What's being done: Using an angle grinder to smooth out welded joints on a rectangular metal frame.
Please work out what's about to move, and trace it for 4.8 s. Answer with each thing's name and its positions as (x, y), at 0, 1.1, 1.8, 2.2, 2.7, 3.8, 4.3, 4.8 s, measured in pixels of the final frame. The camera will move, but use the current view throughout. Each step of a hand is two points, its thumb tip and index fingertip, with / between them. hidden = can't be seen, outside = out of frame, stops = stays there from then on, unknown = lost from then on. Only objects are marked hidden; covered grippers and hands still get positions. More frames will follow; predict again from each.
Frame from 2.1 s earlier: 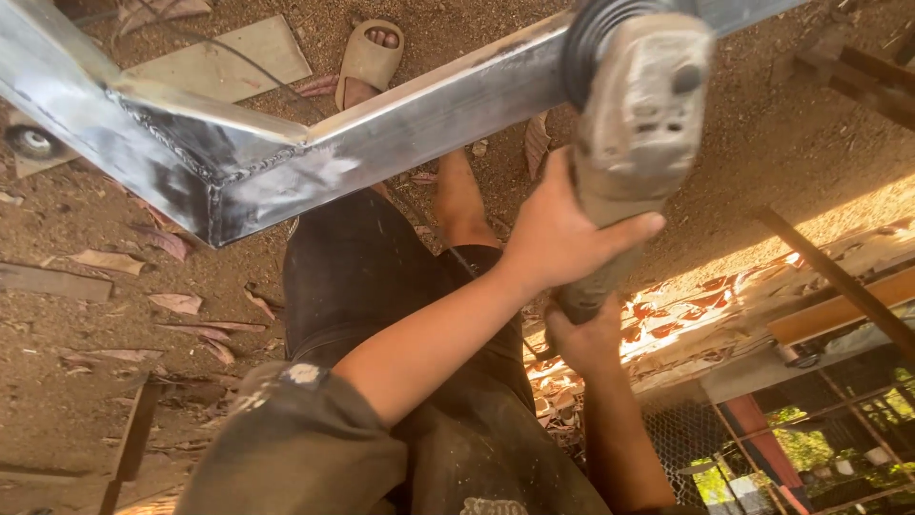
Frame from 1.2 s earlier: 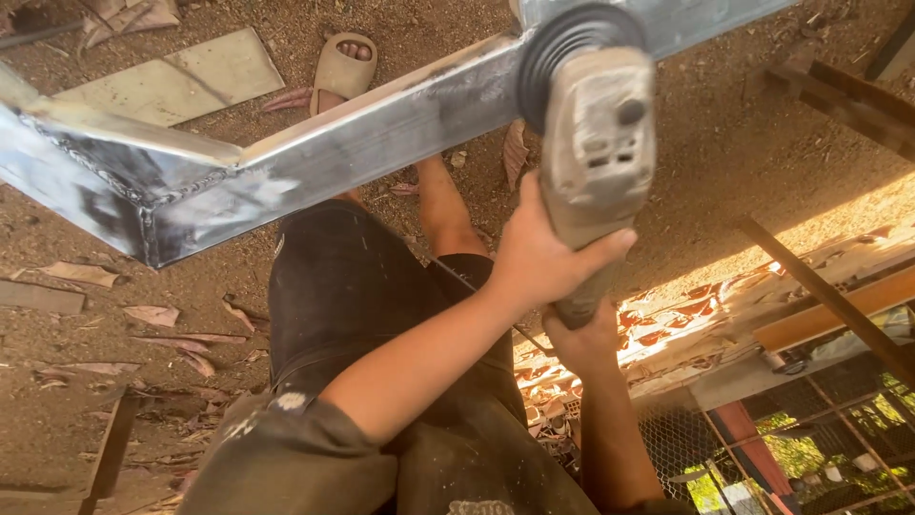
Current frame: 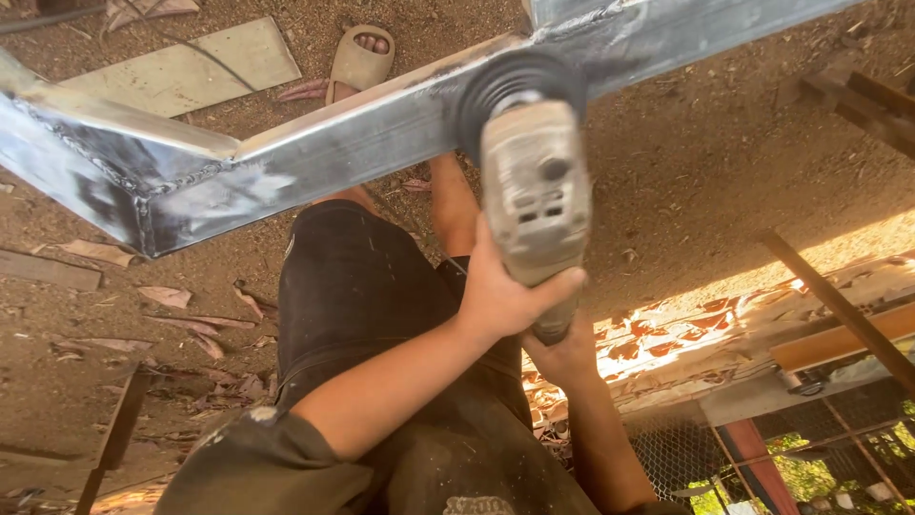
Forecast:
grey angle grinder with blue flap disc: (538, 217) (588, 185) (814, 66) outside outside outside outside outside
left hand: (583, 277)/(523, 205) (587, 275)/(536, 192) (781, 198)/(732, 68) outside/(823, 46) outside outside outside outside
right hand: (522, 326)/(542, 288) (512, 325)/(526, 303) (675, 250)/(690, 232) (840, 232)/outside outside outside outside outside

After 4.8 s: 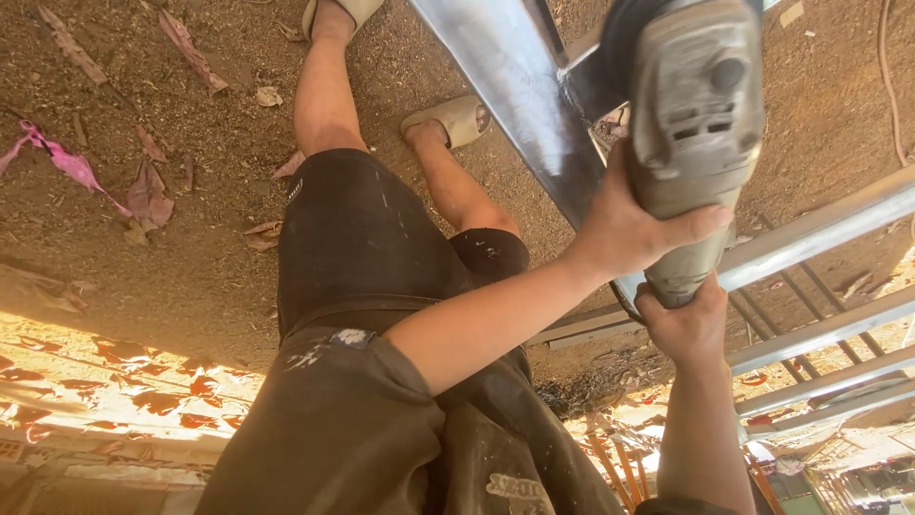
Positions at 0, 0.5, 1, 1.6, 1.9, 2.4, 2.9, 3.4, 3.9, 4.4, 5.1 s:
grey angle grinder with blue flap disc: (692, 143) (707, 169) (679, 170) (681, 175) (689, 174) (672, 181) (654, 151) (650, 153) (660, 146) (654, 154) (669, 159)
left hand: (726, 227)/(663, 141) (726, 252)/(666, 168) (710, 256)/(657, 164) (715, 261)/(664, 172) (706, 258)/(655, 173) (710, 262)/(650, 181) (717, 239)/(645, 147) (708, 238)/(646, 145) (717, 232)/(657, 138) (723, 223)/(657, 128) (704, 253)/(641, 163)
right hand: (649, 289)/(671, 280) (617, 304)/(642, 293) (628, 299)/(653, 291) (624, 298)/(651, 294) (618, 303)/(642, 294) (619, 302)/(645, 292) (630, 298)/(658, 291) (621, 295)/(651, 284) (632, 295)/(662, 283) (639, 296)/(669, 289) (620, 302)/(642, 290)

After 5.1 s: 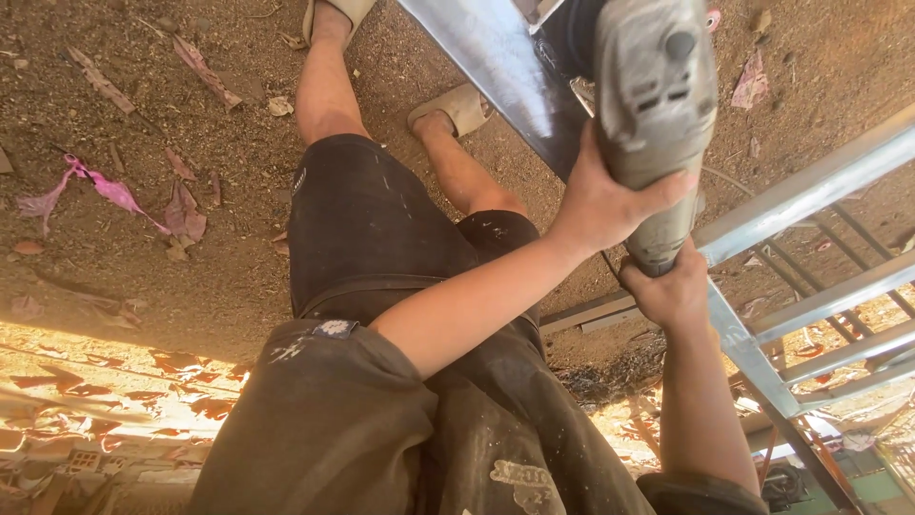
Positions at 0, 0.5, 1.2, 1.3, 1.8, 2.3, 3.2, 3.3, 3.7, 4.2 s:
grey angle grinder with blue flap disc: (655, 112) (611, 168) (509, 164) (523, 174) (514, 174) (528, 187) (533, 184) (516, 162) (503, 143) (525, 180)
left hand: (689, 197)/(623, 118) (637, 244)/(593, 168) (525, 226)/(514, 144) (541, 232)/(519, 156) (533, 231)/(510, 151) (532, 237)/(513, 161) (536, 236)/(522, 155) (526, 227)/(519, 140) (518, 221)/(517, 125) (537, 245)/(524, 166)
right hand: (625, 265)/(646, 250) (508, 301)/(537, 284) (366, 270)/(399, 274) (377, 271)/(410, 277) (372, 277)/(402, 277) (362, 272)/(391, 275) (372, 268)/(403, 272) (363, 262)/(390, 267) (364, 262)/(395, 265) (372, 270)/(404, 275)

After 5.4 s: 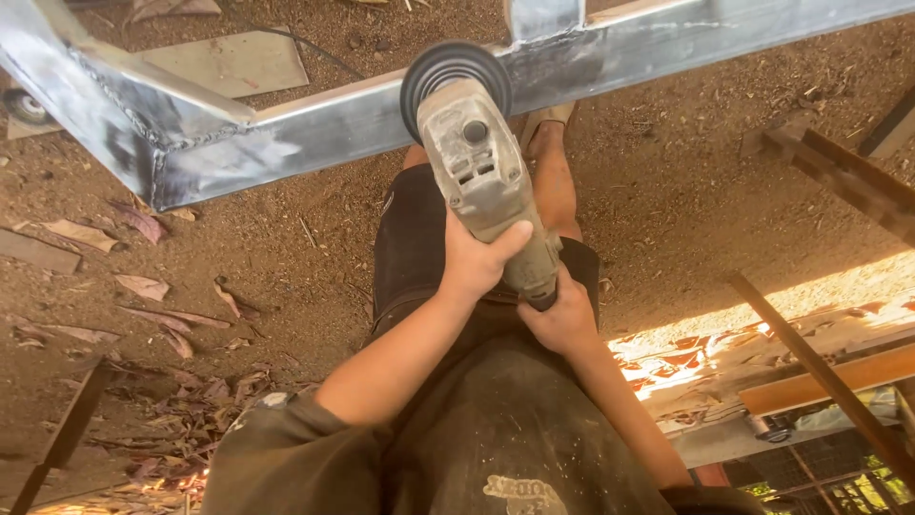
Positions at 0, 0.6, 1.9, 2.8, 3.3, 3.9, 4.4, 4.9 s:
grey angle grinder with blue flap disc: (483, 175) (460, 173) (873, 66) (881, 72) outside (899, 179) (867, 157) (873, 157)
left hand: (544, 228)/(492, 173) (521, 217)/(477, 178) outside/(907, 32) outside/(892, 57) outside outside/(884, 149) (889, 188)/(878, 121) (873, 200)/(871, 163)
right hand: (528, 298)/(541, 273) (523, 296)/(538, 262) (694, 245)/(717, 227) (702, 239)/(719, 218) (849, 214)/(891, 164) (775, 196)/(780, 166) outside/(902, 133) outside

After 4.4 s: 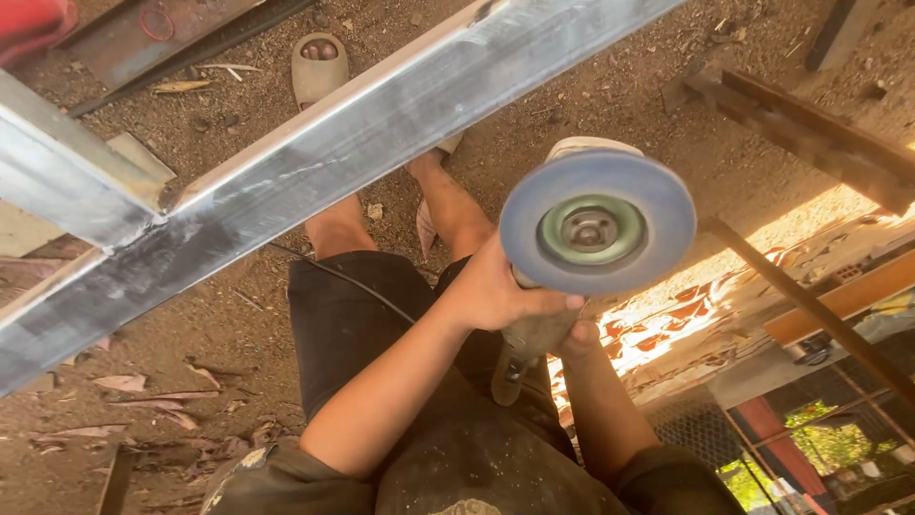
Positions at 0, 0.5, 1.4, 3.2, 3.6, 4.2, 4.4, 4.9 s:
grey angle grinder with blue flap disc: (583, 255) (583, 258) (595, 288) (600, 503) (591, 500) (530, 338) (601, 225) (650, 189)
left hand: (585, 308)/(576, 219) (581, 317)/(586, 263) (566, 356)/(550, 233) outside/(645, 415) outside/(651, 430) (498, 366)/(562, 304) (593, 331)/(601, 254) (669, 272)/(646, 203)
right hand: (649, 269)/(643, 200) (688, 318)/(679, 247) (689, 345)/(675, 323) outside unknown

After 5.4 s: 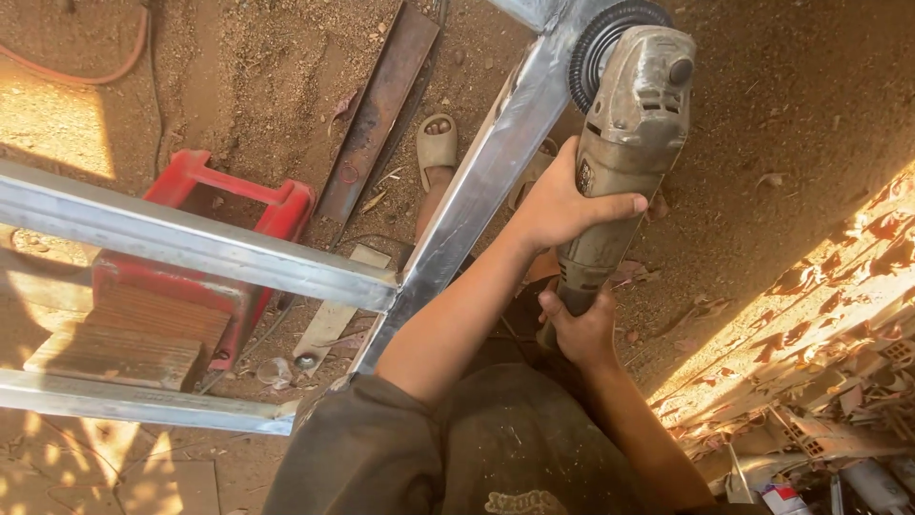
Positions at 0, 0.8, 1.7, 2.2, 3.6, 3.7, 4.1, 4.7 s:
grey angle grinder with blue flap disc: (625, 150) (609, 137) (619, 118) (604, 136) (660, 87) (654, 94) (511, 69) (492, 72)
left hand: (650, 207)/(612, 157) (647, 191)/(616, 133) (654, 168)/(618, 120) (638, 193)/(605, 141) (678, 125)/(649, 73) (670, 132)/(640, 82) (549, 105)/(521, 55) (536, 110)/(501, 51)
right hand: (545, 293)/(558, 289) (539, 285)/(556, 273) (543, 274)/(560, 262) (536, 287)/(553, 273) (573, 251)/(598, 223) (560, 257)/(585, 234) (478, 249)/(494, 221) (427, 249)/(446, 221)

